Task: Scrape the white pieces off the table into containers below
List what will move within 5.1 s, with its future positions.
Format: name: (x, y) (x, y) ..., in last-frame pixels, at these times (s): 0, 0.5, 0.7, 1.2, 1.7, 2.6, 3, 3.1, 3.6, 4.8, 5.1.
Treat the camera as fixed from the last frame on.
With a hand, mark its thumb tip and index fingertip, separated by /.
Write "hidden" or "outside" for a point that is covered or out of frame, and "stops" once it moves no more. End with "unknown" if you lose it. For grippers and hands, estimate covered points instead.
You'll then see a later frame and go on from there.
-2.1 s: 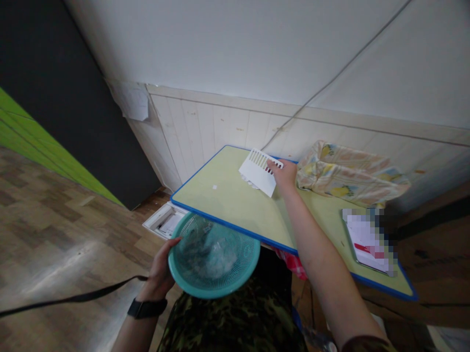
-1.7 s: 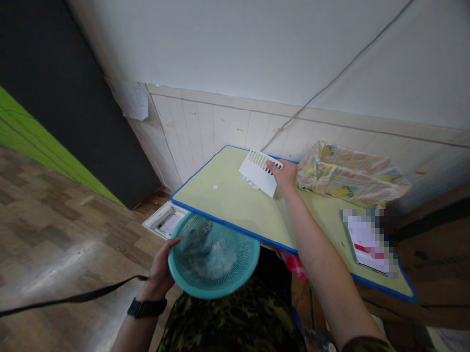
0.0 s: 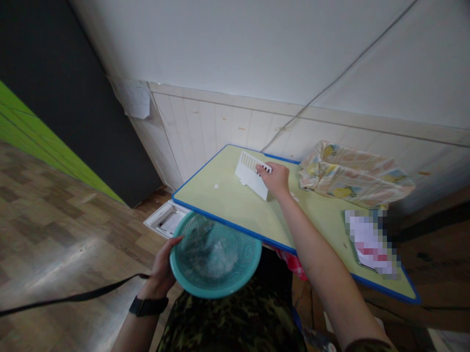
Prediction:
white slotted plastic scraper: (253, 176) (251, 176) (253, 175) (250, 175) (245, 176) (243, 178) (234, 175) (226, 175) (218, 174) (225, 173) (242, 180)
teal plastic basket: (216, 255) (216, 255) (216, 255) (217, 255) (216, 255) (217, 255) (217, 255) (218, 257) (219, 263) (224, 269) (222, 268)
left hand: (185, 239)/(190, 239) (184, 240)/(189, 241) (185, 239)/(190, 238) (185, 239)/(191, 237) (185, 239)/(189, 239) (185, 239)/(189, 240) (186, 239)/(191, 239) (186, 240)/(191, 240) (192, 243)/(199, 245) (198, 246)/(208, 247) (199, 247)/(204, 250)
right hand: (261, 166)/(260, 171) (259, 167)/(257, 171) (259, 167)/(257, 170) (256, 168)/(254, 172) (250, 171)/(249, 172) (248, 171)/(245, 171) (240, 172)/(238, 170) (232, 170)/(230, 169) (220, 166)/(220, 166) (226, 164)/(229, 165) (244, 171)/(248, 171)

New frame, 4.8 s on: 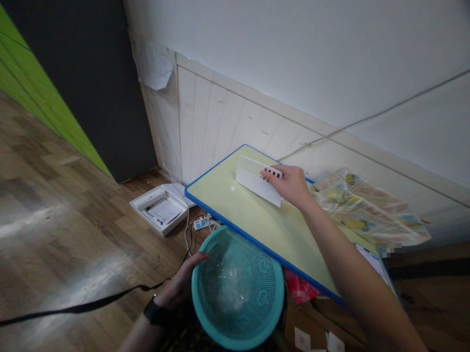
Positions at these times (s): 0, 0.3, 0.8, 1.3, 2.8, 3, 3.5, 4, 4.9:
white slotted plastic scraper: (259, 181) (278, 194) (290, 196) (302, 203) (289, 195) (283, 191) (267, 180) (263, 186) (247, 180)
right hand: (265, 172)/(263, 173) (285, 186)/(284, 185) (301, 188)/(298, 187) (311, 194)/(309, 193) (302, 190)/(300, 191) (295, 188)/(293, 187) (275, 175)/(273, 175) (270, 190)/(265, 189) (256, 183)/(250, 181)

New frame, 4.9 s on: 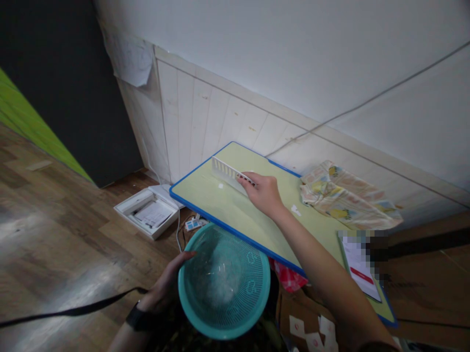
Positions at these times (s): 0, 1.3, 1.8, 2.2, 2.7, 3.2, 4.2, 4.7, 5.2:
white slotted plastic scraper: (232, 177) (251, 178) (253, 191) (269, 199) (265, 199) (275, 221) (276, 198) (284, 200) (282, 205)
teal plastic basket: (224, 282) (223, 281) (224, 281) (224, 281) (221, 278) (219, 274) (227, 276) (233, 278) (229, 274)
right hand: (241, 179)/(236, 178) (258, 176)/(255, 176) (261, 191)/(257, 190) (281, 208)/(277, 203) (272, 205)/(269, 201) (290, 228)/(282, 222) (286, 198)/(280, 192) (293, 197)/(288, 193) (291, 202)/(286, 199)

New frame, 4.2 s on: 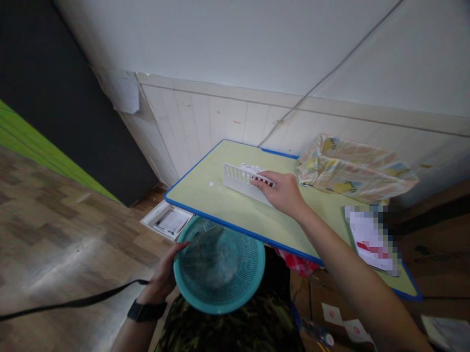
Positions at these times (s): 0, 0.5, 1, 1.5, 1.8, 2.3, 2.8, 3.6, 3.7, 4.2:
white slotted plastic scraper: (248, 184) (259, 184) (257, 190) (250, 193) (251, 195) (262, 194) (254, 204) (263, 195) stops
right hand: (256, 182)/(251, 178) (266, 180)/(262, 177) (265, 185)/(262, 183) (259, 191)/(255, 189) (259, 192)/(256, 190) (269, 186)/(268, 187) (263, 195)/(262, 198) (270, 183)/(271, 185) (271, 183)/(273, 186) (272, 187)/(273, 189)

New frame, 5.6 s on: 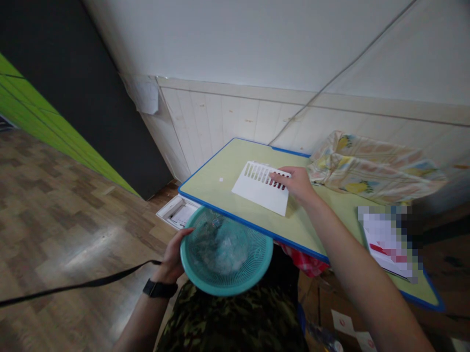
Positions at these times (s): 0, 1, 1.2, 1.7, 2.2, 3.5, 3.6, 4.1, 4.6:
white slotted plastic scraper: (262, 188) (274, 180) (271, 184) (270, 189) (271, 188) (265, 185) (264, 185) (263, 188) (268, 189)
right hand: (270, 176)/(271, 176) (282, 169)/(283, 170) (278, 173)/(280, 175) (279, 178)/(279, 180) (279, 176)/(279, 177) (274, 174)/(273, 176) (274, 175)/(273, 176) (271, 177)/(270, 178) (276, 176)/(277, 177)

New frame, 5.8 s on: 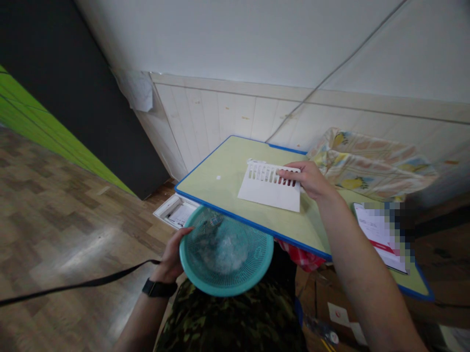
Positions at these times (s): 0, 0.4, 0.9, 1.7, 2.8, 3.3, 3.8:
white slotted plastic scraper: (271, 186) (264, 192) (267, 186) (267, 183) (264, 182) (265, 198) (259, 182)
right hand: (279, 174)/(277, 174) (274, 180)/(272, 181) (276, 176)/(274, 175) (276, 173)/(274, 172) (274, 170)/(272, 170) (270, 182)/(268, 185) (269, 172)/(267, 173)

